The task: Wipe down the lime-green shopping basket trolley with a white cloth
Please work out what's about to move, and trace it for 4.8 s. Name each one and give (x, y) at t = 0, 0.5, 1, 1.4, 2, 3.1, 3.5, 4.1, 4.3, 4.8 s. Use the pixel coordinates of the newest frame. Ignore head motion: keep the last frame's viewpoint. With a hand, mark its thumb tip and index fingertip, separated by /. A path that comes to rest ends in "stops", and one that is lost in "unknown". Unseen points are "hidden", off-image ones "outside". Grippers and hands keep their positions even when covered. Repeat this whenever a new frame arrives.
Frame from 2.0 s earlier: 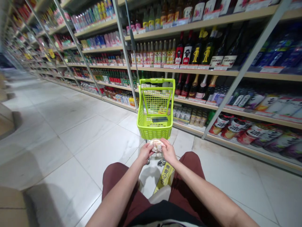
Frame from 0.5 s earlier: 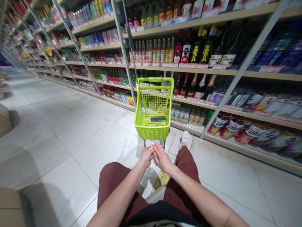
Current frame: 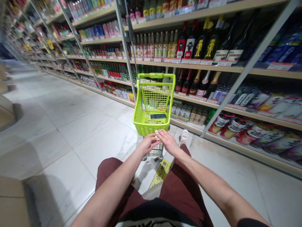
white cloth: (157, 134) (159, 134) (154, 134) (144, 130) (140, 135) (150, 137) (154, 140) (146, 133) (141, 129) (132, 126)
left hand: (157, 140)/(156, 135) (155, 148)/(154, 144) (144, 147)/(146, 137) (138, 145)/(140, 135) (130, 147)/(131, 136) (143, 149)/(145, 138) (143, 149)/(145, 138) (140, 147)/(142, 136) (136, 147)/(137, 136) (128, 146)/(128, 135)
right hand: (162, 140)/(157, 134) (160, 141)/(155, 140) (154, 143)/(149, 142) (145, 139)/(140, 138) (139, 144)/(137, 143) (153, 146)/(148, 144) (155, 147)/(151, 145) (149, 143)/(144, 140) (141, 139)/(137, 136) (132, 136)/(128, 133)

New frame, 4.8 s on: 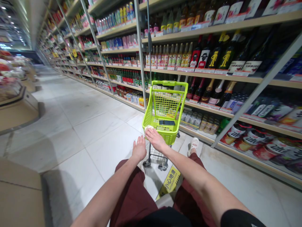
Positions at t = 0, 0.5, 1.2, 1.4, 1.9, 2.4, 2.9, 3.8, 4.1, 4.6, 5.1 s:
white cloth: (149, 129) (145, 131) (147, 135) (149, 123) (175, 125) (184, 126) (181, 127) (180, 129) (179, 130) (178, 131) (189, 128)
left hand: (144, 149)/(144, 138) (141, 148)/(141, 137) (142, 146)/(142, 135) (145, 144)/(145, 132) (148, 136)/(150, 127) (156, 144)/(159, 132) (161, 144)/(164, 132) (166, 143)/(170, 131) (168, 142)/(171, 130) (168, 140)/(172, 128) (169, 135)/(173, 124)
right hand: (148, 140)/(145, 137) (146, 141)/(142, 138) (147, 144)/(144, 141) (150, 134)/(146, 130) (176, 134)/(171, 128) (184, 135)/(179, 128) (181, 134)/(177, 129) (181, 137)/(176, 131) (181, 138)/(176, 132) (183, 139)/(177, 132) (192, 137)/(187, 128)

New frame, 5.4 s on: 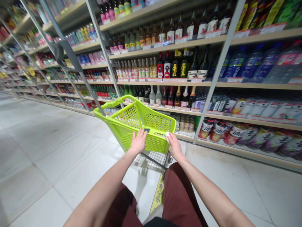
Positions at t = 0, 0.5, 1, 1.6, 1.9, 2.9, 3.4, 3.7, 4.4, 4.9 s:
lime-green shopping trolley: (139, 129) (143, 125) (141, 126) (140, 126) (140, 125) (140, 125) (139, 125) (140, 124) (144, 125) (147, 126)
white cloth: (168, 135) (170, 129) (170, 126) (152, 125) (121, 123) (160, 125) (177, 125) (161, 127) (157, 128) (153, 129)
left hand: (144, 143)/(147, 132) (145, 138)/(146, 128) (135, 134)/(135, 124) (128, 135)/(129, 124) (118, 133)/(117, 121) (136, 135)/(139, 126) (142, 136)/(145, 126) (146, 137)/(149, 127) (149, 129)/(150, 120) (153, 130)/(152, 126)
right hand: (171, 143)/(165, 137) (172, 135)/(167, 128) (170, 132)/(166, 125) (155, 131)/(149, 125) (123, 129)/(119, 124) (161, 130)/(157, 125) (177, 130)/(174, 125) (165, 133)/(160, 128) (147, 131)/(147, 123) (157, 134)/(159, 125)

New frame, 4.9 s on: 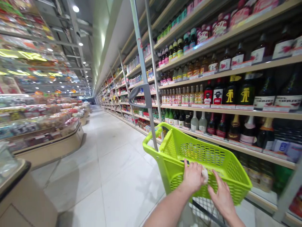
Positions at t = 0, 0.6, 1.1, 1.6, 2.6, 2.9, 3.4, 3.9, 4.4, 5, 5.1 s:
lime-green shopping trolley: (194, 165) (187, 162) (188, 162) (189, 161) (187, 162) (187, 160) (187, 161) (185, 158) (186, 158) (189, 162) (188, 162)
white cloth: (204, 175) (194, 167) (179, 160) (182, 160) (186, 163) (185, 162) (197, 169) (191, 162) (225, 178) (246, 191) (245, 190)
left hand: (205, 176)/(201, 168) (191, 167)/(194, 164) (178, 161)/(179, 156) (179, 160)/(182, 157) (183, 164)/(186, 162) (183, 163)/(187, 160) (194, 167)/(197, 165) (189, 164)/(192, 162) (222, 177)/(225, 174) (241, 191)/(246, 186) (241, 191)/(246, 188)
right hand: (209, 184)/(212, 170) (217, 189)/(212, 174) (218, 192)/(214, 174) (219, 191)/(214, 174) (217, 191)/(213, 174) (219, 192)/(214, 174) (219, 192)/(213, 174) (223, 186)/(217, 172) (244, 198)/(236, 176) (261, 212)/(255, 187) (259, 211)/(253, 186)

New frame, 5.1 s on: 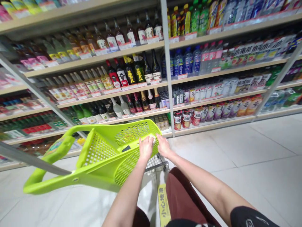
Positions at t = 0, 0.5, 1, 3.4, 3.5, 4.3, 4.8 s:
lime-green shopping trolley: (111, 154) (113, 153) (95, 165) stops
white cloth: (153, 140) (126, 153) (102, 156) (50, 189) (51, 182) (77, 203) (74, 210)
left hand: (152, 143)/(154, 138) (120, 156)/(124, 149) (102, 163)/(102, 152) unknown
right hand: (161, 145)/(156, 135) (137, 156)/(131, 146) (102, 162)/(100, 149) (62, 183)/(38, 184) (59, 182)/(42, 178) (88, 204)/(79, 193) (81, 217)/(65, 217)

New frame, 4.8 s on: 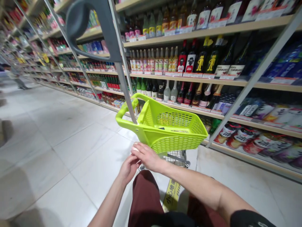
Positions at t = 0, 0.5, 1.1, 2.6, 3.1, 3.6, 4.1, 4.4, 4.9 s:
white cloth: (135, 150) (144, 144) (146, 147) (171, 137) (179, 135) (187, 137) (197, 140) (198, 143) (200, 143)
left hand: (138, 155)/(140, 150) (139, 158)/(138, 153) (139, 157)/(139, 150) (165, 153)/(167, 141) (172, 152)/(176, 140) (177, 151)/(182, 141) (183, 151)/(189, 143) (190, 153)/(196, 144) (191, 151)/(197, 143)
right hand: (137, 157)/(131, 151) (147, 153)/(143, 152) (147, 154)/(143, 152) (173, 145)/(168, 140) (182, 143)/(177, 137) (190, 145)/(185, 138) (200, 147)/(195, 139) (199, 150)/(195, 142) (203, 147)/(202, 138)

